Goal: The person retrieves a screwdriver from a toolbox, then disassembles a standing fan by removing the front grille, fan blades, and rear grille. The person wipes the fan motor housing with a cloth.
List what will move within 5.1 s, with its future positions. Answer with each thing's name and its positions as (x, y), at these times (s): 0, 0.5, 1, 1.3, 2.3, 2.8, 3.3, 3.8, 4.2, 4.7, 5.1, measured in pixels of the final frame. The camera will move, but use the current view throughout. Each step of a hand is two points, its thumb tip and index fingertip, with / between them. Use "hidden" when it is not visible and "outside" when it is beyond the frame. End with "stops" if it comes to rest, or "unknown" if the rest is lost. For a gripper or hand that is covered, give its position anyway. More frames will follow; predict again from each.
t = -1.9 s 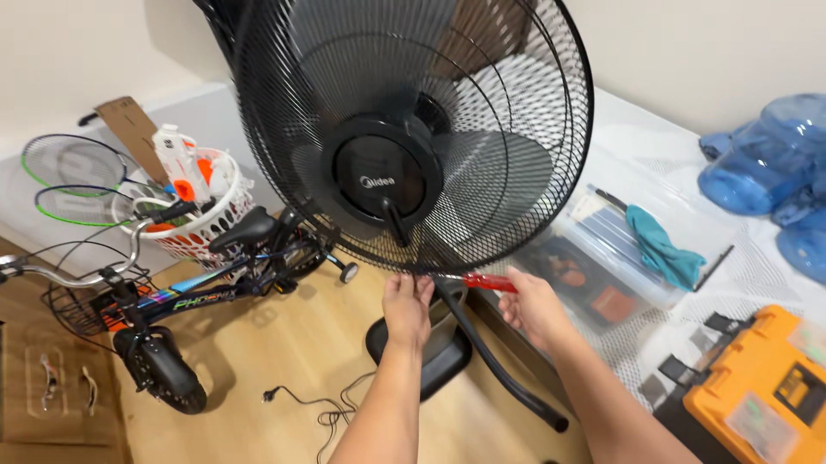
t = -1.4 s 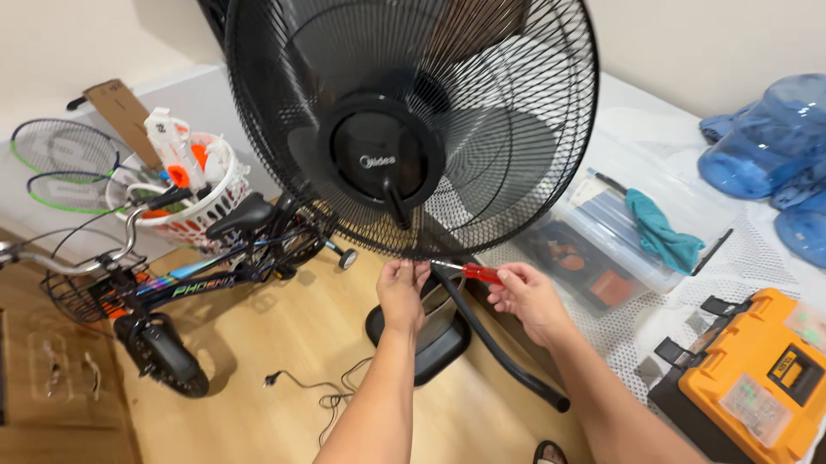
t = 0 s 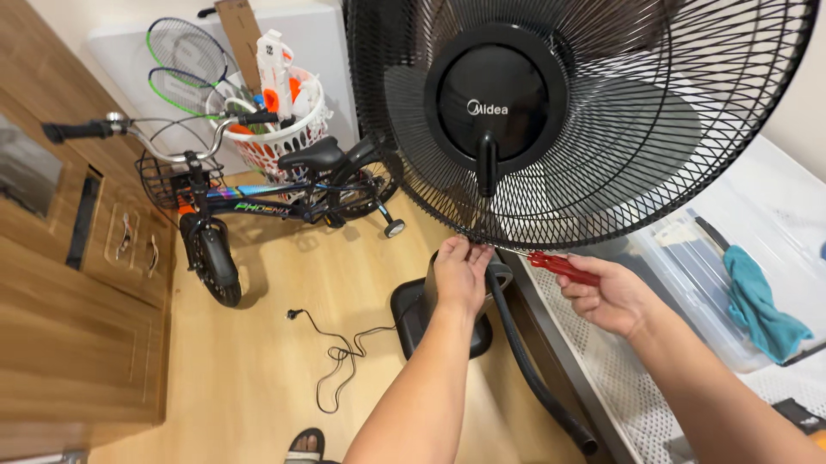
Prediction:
left hand: (461, 238)/(465, 239) (469, 235)/(472, 238) (472, 233)/(475, 236) (472, 234)/(475, 237) (469, 234)/(471, 236) (474, 235)/(475, 235) (475, 236)/(474, 237) (474, 236)/(473, 237) (477, 237)/(476, 238) (480, 238)/(476, 236) (511, 251)/(480, 233)
right hand: (577, 259)/(563, 267) (572, 256)/(558, 262) (597, 247)/(563, 262) (580, 254)/(570, 283) (592, 259)/(577, 273) (580, 265)/(572, 260) (572, 262)/(560, 290) (582, 258)/(565, 270) (573, 266)/(574, 262) (571, 271)/(571, 266) (591, 265)/(573, 276)

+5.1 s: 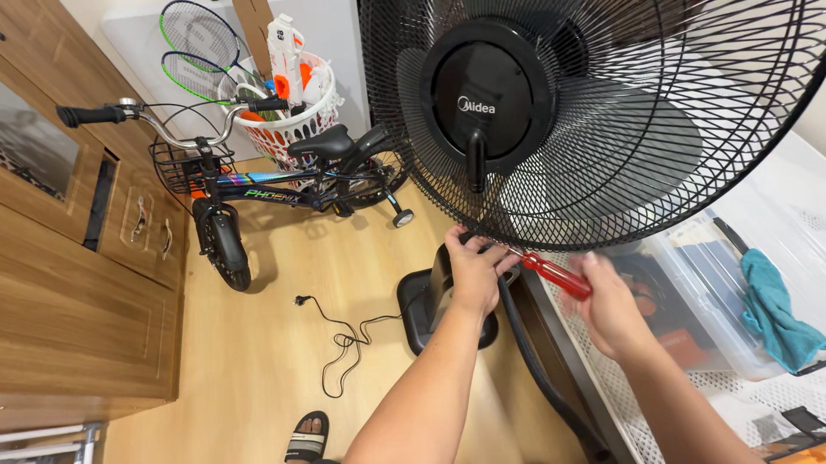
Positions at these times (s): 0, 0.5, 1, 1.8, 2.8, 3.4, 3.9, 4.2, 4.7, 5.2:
red-handled screwdriver: (543, 268) (543, 262) (538, 270) (536, 266) (528, 266) (526, 269) (528, 270) (528, 267) (526, 264) (531, 269)
left hand: (503, 244)/(472, 225) (500, 239)/(473, 220) (495, 240)/(471, 222) (485, 238)/(465, 224) (475, 238)/(454, 223) (475, 236)/(458, 223) (474, 234)/(457, 223) (473, 236)/(457, 224) (480, 238)/(459, 225) (480, 241)/(458, 226)
right hand: (584, 263)/(566, 274) (586, 262)/(565, 290) (575, 267)/(561, 296) (577, 271)/(566, 277) (562, 264)/(552, 270) (562, 270)/(550, 279) (569, 266)/(553, 275) (562, 266)/(555, 272) (558, 271)/(554, 272) (566, 273)/(547, 285)

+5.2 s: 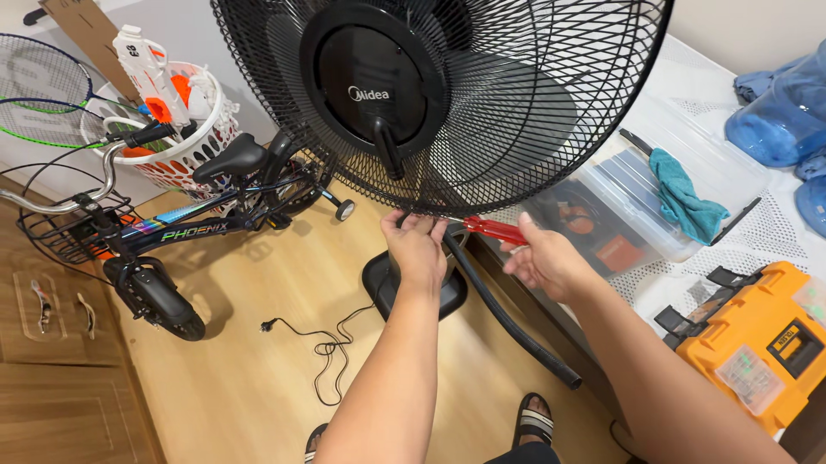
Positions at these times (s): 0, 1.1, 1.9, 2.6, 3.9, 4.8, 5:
red-handled screwdriver: (484, 227) (479, 225) (479, 231) (476, 226) (476, 228) (716, 190) (719, 185)
left hand: (429, 217)/(404, 209) (423, 213)/(402, 210) (422, 213)/(402, 210) (412, 212)/(403, 209) (404, 219)/(393, 216) (395, 219)/(392, 215) (394, 221)/(390, 217)
right hand: (515, 219)/(503, 237) (511, 223)/(505, 226) (510, 221)/(503, 224) (504, 226)/(499, 225) (503, 223)/(499, 227) (697, 202)/(711, 201) (687, 194)/(705, 195)

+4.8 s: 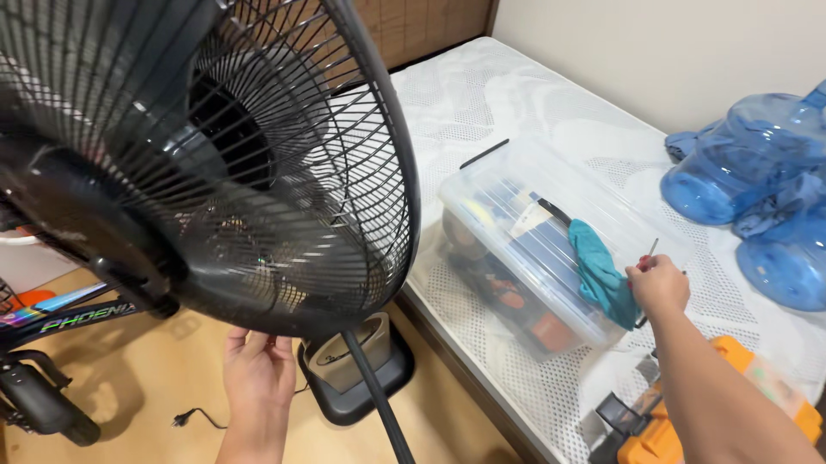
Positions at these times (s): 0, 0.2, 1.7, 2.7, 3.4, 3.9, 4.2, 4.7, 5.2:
red-handled screwdriver: (647, 259) (646, 257) (559, 309) stops
black front fan grille with Midea logo: (116, 193) (116, 194) (210, 178) (237, 189) (187, 208) (189, 226) (180, 223) (144, 245) (178, 274)
teal cloth: (601, 273) (606, 268) (693, 455) stops
left hand: (260, 319)/(256, 313) (259, 320)/(254, 316) (284, 319)/(277, 316) (180, 295)/(220, 269) (186, 305)/(204, 291) (209, 310)/(219, 304) (198, 309)/(213, 293) (181, 320)/(203, 294) (154, 346)/(193, 326)
right hand: (629, 271)/(645, 270) (616, 265)/(636, 265) (468, 313)/(459, 293) (324, 333)/(331, 317) (434, 211)/(440, 183) (293, 133)/(380, 89) (303, 137)/(397, 80) (229, 118)/(351, 136) (242, 55)/(348, 108)

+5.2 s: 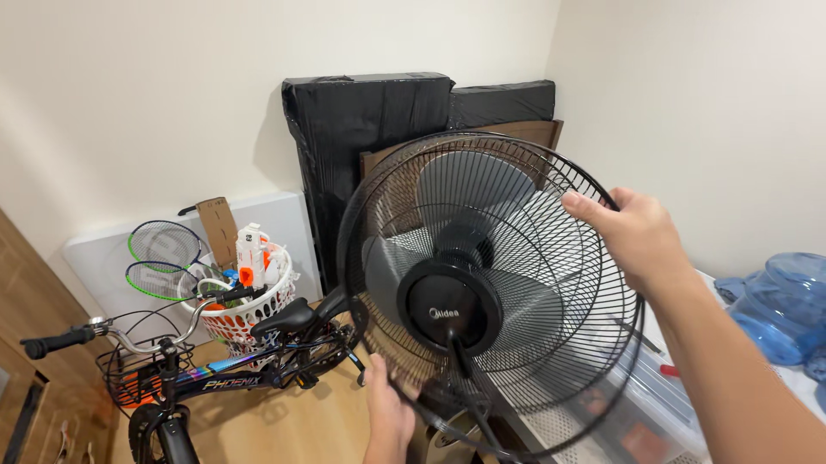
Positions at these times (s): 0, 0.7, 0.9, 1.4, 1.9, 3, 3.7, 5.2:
black front fan grille with Midea logo: (467, 296) (566, 281) (607, 266) (667, 223) (658, 261) (620, 318) (636, 350) (636, 350)
grey three-blade fan propeller: (460, 251) (460, 251) (460, 251) (460, 251) (460, 251) (460, 251) (460, 251) (451, 267)
black blade lock cap: hidden (420, 272) (420, 272) (420, 272) (420, 272) hidden hidden (450, 282)
left hand: (375, 356)/(386, 350) (406, 344)/(427, 348) (450, 322)/(454, 320) (649, 274)/(625, 267) (687, 301)/(674, 293) (650, 373)/(648, 366) (654, 404)/(641, 387) (458, 283)/(436, 286)
right hand: (566, 198)/(589, 221) (733, 146)/(745, 176) (778, 143)/(784, 181) (771, 199)/(749, 213) (822, 256)/(758, 268) (724, 358)/(717, 361) (719, 276)/(718, 285) (483, 295)/(487, 294)

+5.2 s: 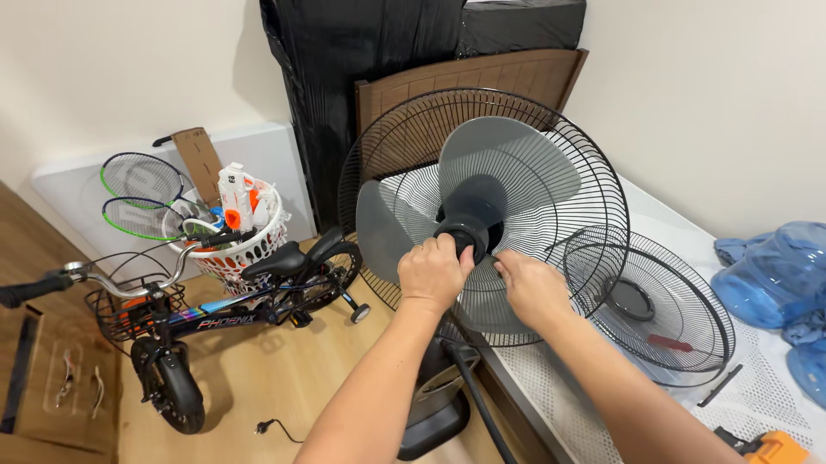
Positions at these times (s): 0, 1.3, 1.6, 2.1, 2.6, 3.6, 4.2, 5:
grey three-blade fan propeller: (465, 232) (465, 238) (469, 247) (473, 254) (473, 251) (477, 242) (483, 246) (474, 245)
black blade lock cap: (460, 245) (464, 250) (464, 250) (462, 260) (464, 258) (468, 247) (475, 253) (461, 248)
left hand: (471, 249)/(446, 252) (461, 240)/(432, 221) (438, 229)/(430, 223) (436, 229)/(443, 232) (437, 236)/(443, 233) (450, 221)/(452, 227) (458, 224)/(454, 232) (448, 225)/(457, 226)
right hand: (498, 263)/(501, 262) (518, 258)/(521, 241) (461, 277)/(454, 280) (471, 254)/(432, 256) (459, 250)/(445, 273) (448, 258)/(474, 255) (455, 253)/(476, 259) (451, 256)/(464, 241)

